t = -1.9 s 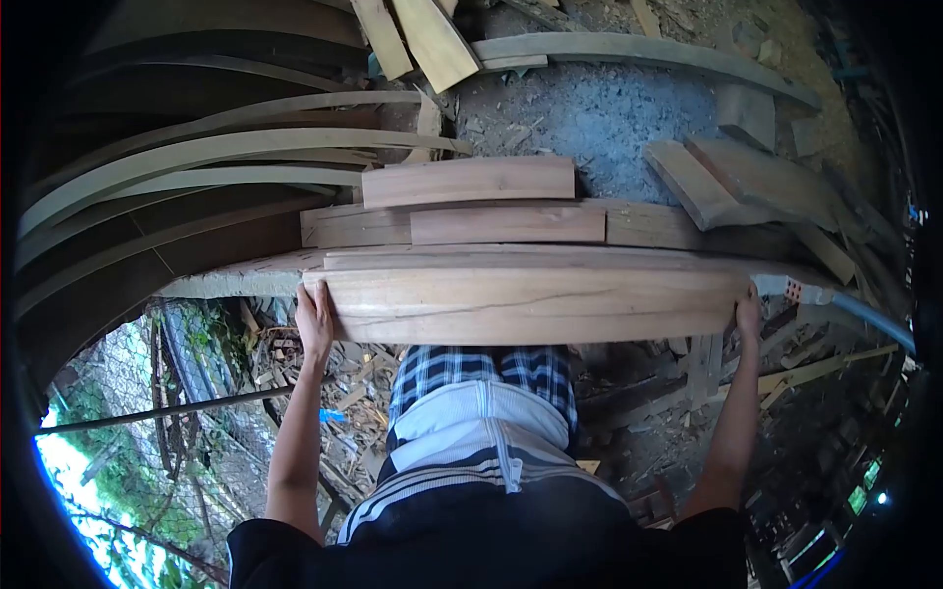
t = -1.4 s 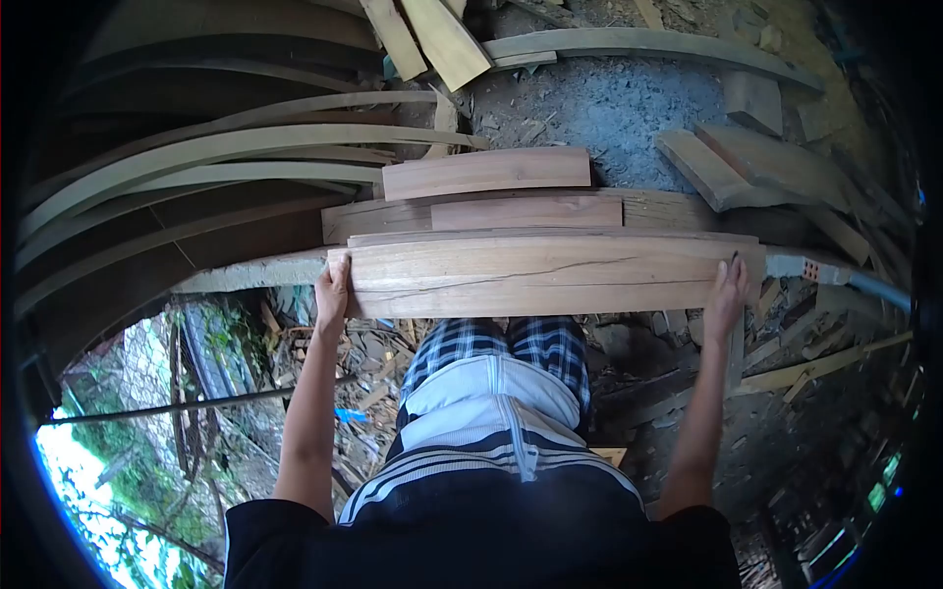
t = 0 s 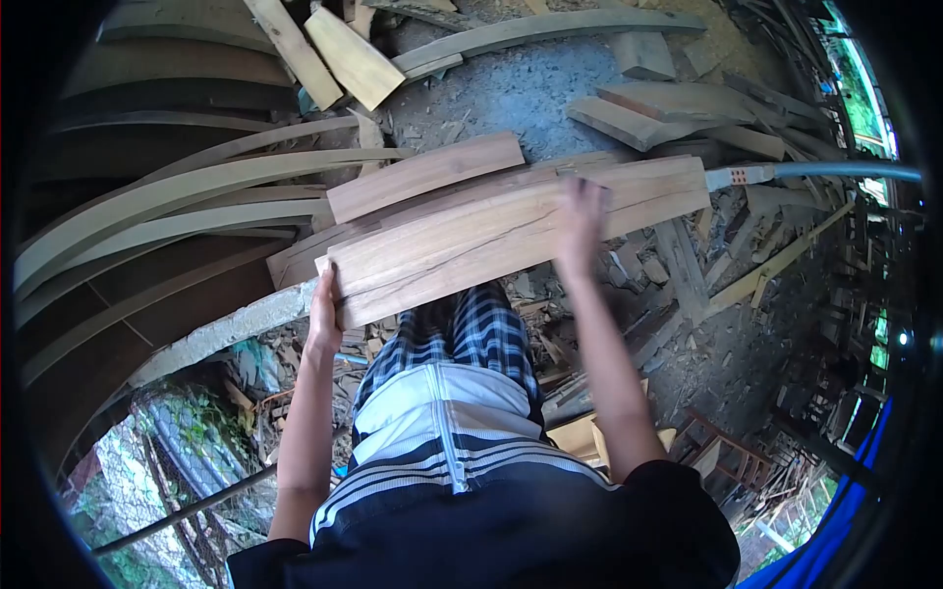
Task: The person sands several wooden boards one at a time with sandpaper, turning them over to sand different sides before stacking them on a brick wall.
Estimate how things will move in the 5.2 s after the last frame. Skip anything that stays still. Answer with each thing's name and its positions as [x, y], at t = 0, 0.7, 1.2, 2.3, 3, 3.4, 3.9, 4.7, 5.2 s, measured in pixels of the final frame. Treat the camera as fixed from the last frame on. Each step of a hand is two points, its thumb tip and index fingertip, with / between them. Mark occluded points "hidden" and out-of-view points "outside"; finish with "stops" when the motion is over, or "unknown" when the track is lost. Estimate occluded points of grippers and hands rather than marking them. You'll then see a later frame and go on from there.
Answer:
pale wooden board with a long dark crack: [508, 236] [522, 228] [532, 225] [580, 208] [564, 214] [528, 226] [507, 230] [535, 223] [564, 215]
dark sandpaper piece: [584, 188] [598, 222] [608, 212] [690, 184] [702, 162] [664, 190] [349, 292] [644, 183] [657, 167]
left hand: [326, 266]/[340, 266] [331, 265]/[343, 262] [328, 264]/[339, 263] [428, 223]/[412, 197] [425, 223]/[412, 208] [422, 225]/[407, 205] [285, 251]/[292, 238] [426, 220]/[417, 205] [425, 220]/[414, 204]
right hand: [554, 204]/[559, 180] [554, 234]/[563, 206] [589, 237]/[589, 214] [672, 197]/[678, 179] [679, 165]/[685, 151] [647, 209]/[650, 187] [366, 335]/[341, 323] [628, 204]/[633, 180] [648, 191]/[649, 167]

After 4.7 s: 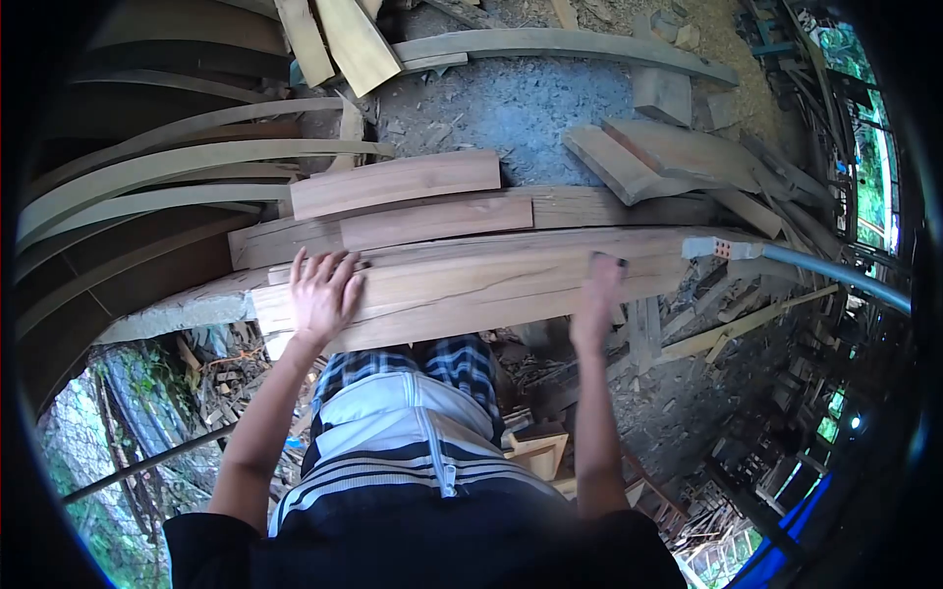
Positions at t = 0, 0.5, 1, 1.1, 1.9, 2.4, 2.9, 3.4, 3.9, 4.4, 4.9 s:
pale wooden board with a long dark crack: [471, 294] [506, 288] [489, 290] [482, 292] [482, 292] [482, 292] [482, 292] hidden hidden hidden hidden
dark sandpaper piece: [607, 265] [630, 245] [585, 240] [578, 240] [539, 237] [539, 228] [601, 151] [700, 274] [675, 275] [650, 275] [610, 252]
reddish wooden board with a pale knot: [438, 221] [438, 221] [438, 221] [438, 221] [438, 231] [446, 220] [462, 133] [556, 260] [518, 282] [498, 279] [494, 279]
left hand: [358, 276]/[354, 255] [358, 275]/[352, 253] [359, 271]/[351, 254] [351, 250]/[341, 251] [344, 242]/[332, 239] [356, 248]/[344, 241] [313, 174]/[300, 172] [264, 258]/[263, 285] [353, 320]/[326, 255] [362, 362]/[326, 276] [366, 361]/[325, 276]
right hand: [582, 284]/[596, 259] [611, 268]/[620, 243] [640, 174]/[639, 163] [607, 160]/[602, 153] [537, 213]/[534, 211] [546, 202]/[545, 198] [602, 124]/[596, 118] [703, 243]/[696, 219] [671, 262]/[674, 245] [630, 280]/[645, 265] [588, 275]/[590, 256]

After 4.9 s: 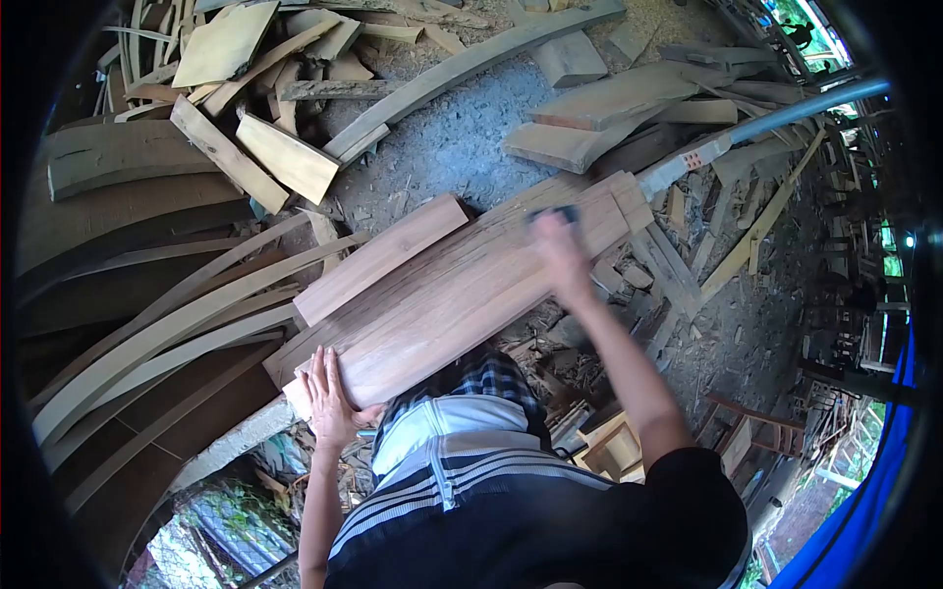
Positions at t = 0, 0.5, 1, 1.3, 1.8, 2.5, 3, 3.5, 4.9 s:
dark sandpaper piece: [553, 219] [564, 220] [567, 243] [506, 305] [513, 278] [526, 251] [533, 238] [359, 402] [465, 305]
reddish wooden board with a pale knot: [464, 294] [472, 296] [471, 301] [459, 309] [447, 316] [450, 313] [452, 311] [472, 297] [474, 295]
left hand: [388, 408]/[328, 351] [390, 409]/[317, 367] [383, 402]/[323, 383] [384, 401]/[322, 385] [390, 409]/[326, 391] unknown
right hand: [545, 250]/[538, 233] [557, 243]/[549, 225] [564, 269]/[556, 251] [505, 326]/[494, 304] [510, 308]/[498, 289] [506, 277]/[498, 255] [526, 262]/[518, 240] [372, 419]/[351, 412] [477, 328]/[458, 312]

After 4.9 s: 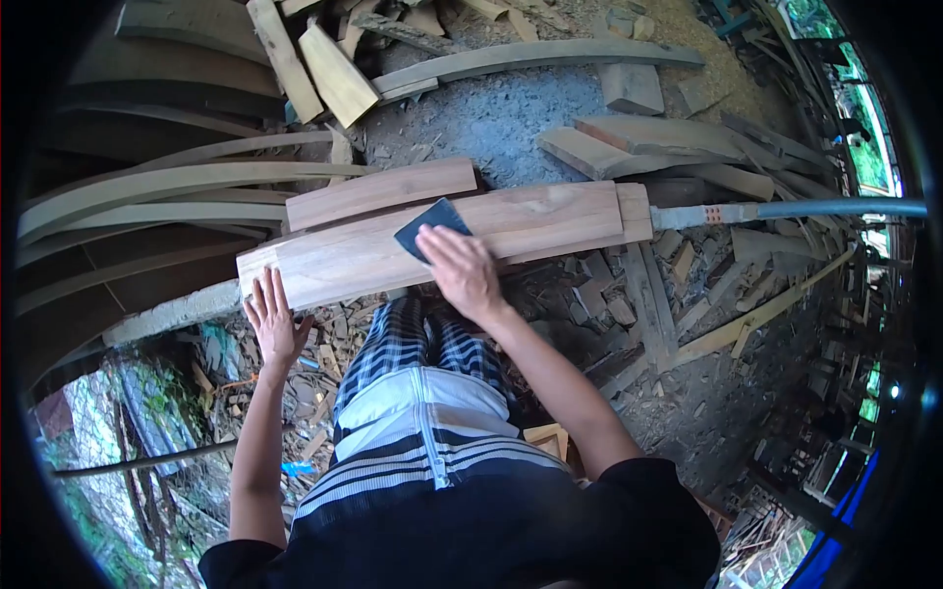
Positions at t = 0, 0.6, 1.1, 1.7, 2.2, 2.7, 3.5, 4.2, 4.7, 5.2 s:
dark sandpaper piece: [433, 233] [584, 206] [541, 217] [426, 243] [619, 231] [622, 240] [532, 138] [476, 190] [489, 119] [653, 231]
reddish wooden board with a pale knot: [449, 240] [439, 241] [451, 238] [459, 235] [430, 244] [437, 236] [388, 159] [388, 192] stops
left hand: [306, 317]/[271, 271] [308, 318]/[271, 272] [307, 320]/[271, 272] [261, 321]/[266, 274] [269, 283]/[280, 274] [278, 251]/[271, 253] [253, 183]/[272, 184] [301, 195]/[288, 208] [303, 194]/[299, 185] [223, 279]/[222, 278]
right hand: [437, 261]/[423, 236] [556, 204]/[571, 188] [524, 234]/[533, 216] [419, 265]/[408, 247] [634, 214]/[622, 214] [637, 219]/[627, 222] [541, 123]/[538, 129] [480, 173]/[481, 186] [489, 102]/[495, 115] [667, 220]/[655, 218]

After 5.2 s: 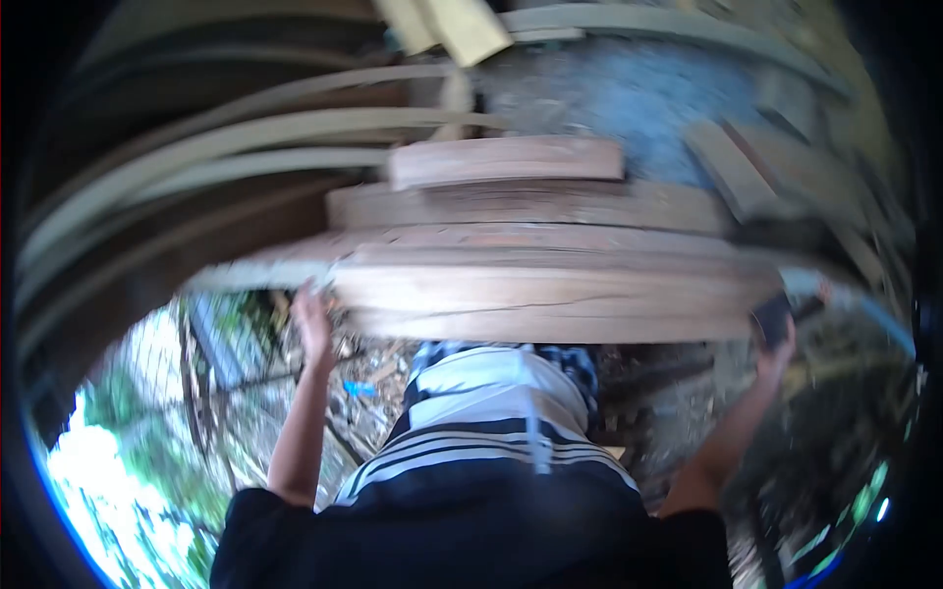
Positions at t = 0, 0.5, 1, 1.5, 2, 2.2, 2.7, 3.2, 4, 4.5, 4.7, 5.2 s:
pale wooden board with a long dark crack: [548, 305] [553, 298] [551, 164] [530, 216] [533, 203] stops
dark sandpaper piece: [772, 320] [776, 310] [758, 185] [672, 208] [626, 198] [618, 155] [768, 304] [724, 306] [639, 166] [546, 145] [665, 162] [762, 276]
short pinkish wooden board: hidden hidden [558, 293] [558, 293] [558, 293] [558, 293] [558, 293] [557, 295] [519, 161] stops
pinkish wooden board with a small dark knot: hidden hidden hidden hidden hidden hidden hidden hidden [578, 294] [578, 294] [578, 294] [597, 285]
left hand: [318, 290]/[316, 278] [332, 295]/[345, 293] [318, 169]/[329, 180] [386, 203]/[373, 221] [418, 217]/[404, 212] [409, 195]/[405, 186] [356, 290]/[346, 275] [420, 301]/[384, 291] [386, 155]/[391, 177] [429, 182]/[413, 168] [378, 199]/[370, 186] [365, 275]/[352, 279]
right hand: [789, 317]/[779, 305] [795, 305]/[784, 296] [775, 179]/[763, 173] [680, 196]/[674, 205] [632, 181]/[630, 190] [621, 137]/[616, 146] [784, 296]/[776, 289] [745, 295]/[736, 289] [652, 152]/[647, 157] [563, 130]/[556, 137] [689, 158]/[676, 153] [778, 276]/[771, 280]

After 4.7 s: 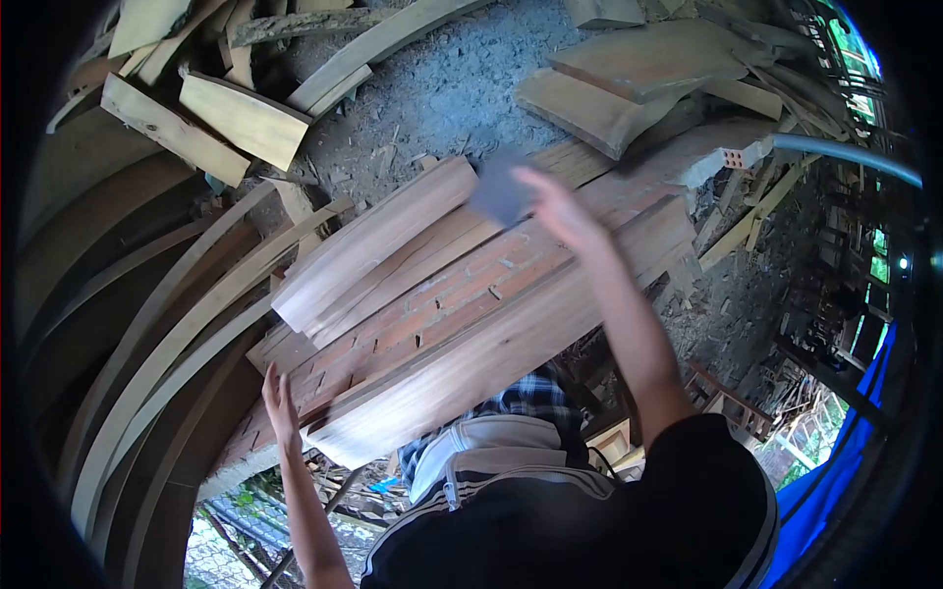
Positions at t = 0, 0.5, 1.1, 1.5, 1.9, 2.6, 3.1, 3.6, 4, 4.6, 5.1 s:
dark sandpaper piece: [502, 190] [666, 213] [665, 195] [566, 134] [544, 175] [495, 176] [669, 208] [654, 202] [594, 144] [539, 169] [512, 177]
pinkish wooden board with a small dark knot: [501, 342] [506, 340] [475, 355] [390, 266] [419, 279] [419, 265] [419, 265] [419, 265] hidden hidden hidden
long pinkish wooden board: hidden hidden hidden [490, 357] [490, 357] [490, 357] [499, 339] [483, 342] [418, 286] [429, 267] [430, 266]
left hand: [283, 377]/[270, 365] [317, 443]/[311, 444] [296, 460]/[298, 450] [233, 373]/[240, 379] [295, 342]/[292, 363] [306, 336]/[300, 325] [316, 445]/[309, 439] [288, 441]/[291, 443] [231, 396]/[233, 399] [284, 336]/[285, 358] [305, 329]/[312, 347]
right hand: [525, 172]/[510, 170] [683, 206]/[678, 208] [682, 186]/[671, 187] [581, 124]/[578, 124] [548, 162]/[555, 169] [506, 161]/[504, 172] [689, 209]/[681, 211] [668, 191]/[672, 193] [608, 135]/[622, 143] [529, 163]/[540, 176] [509, 169]/[524, 180]

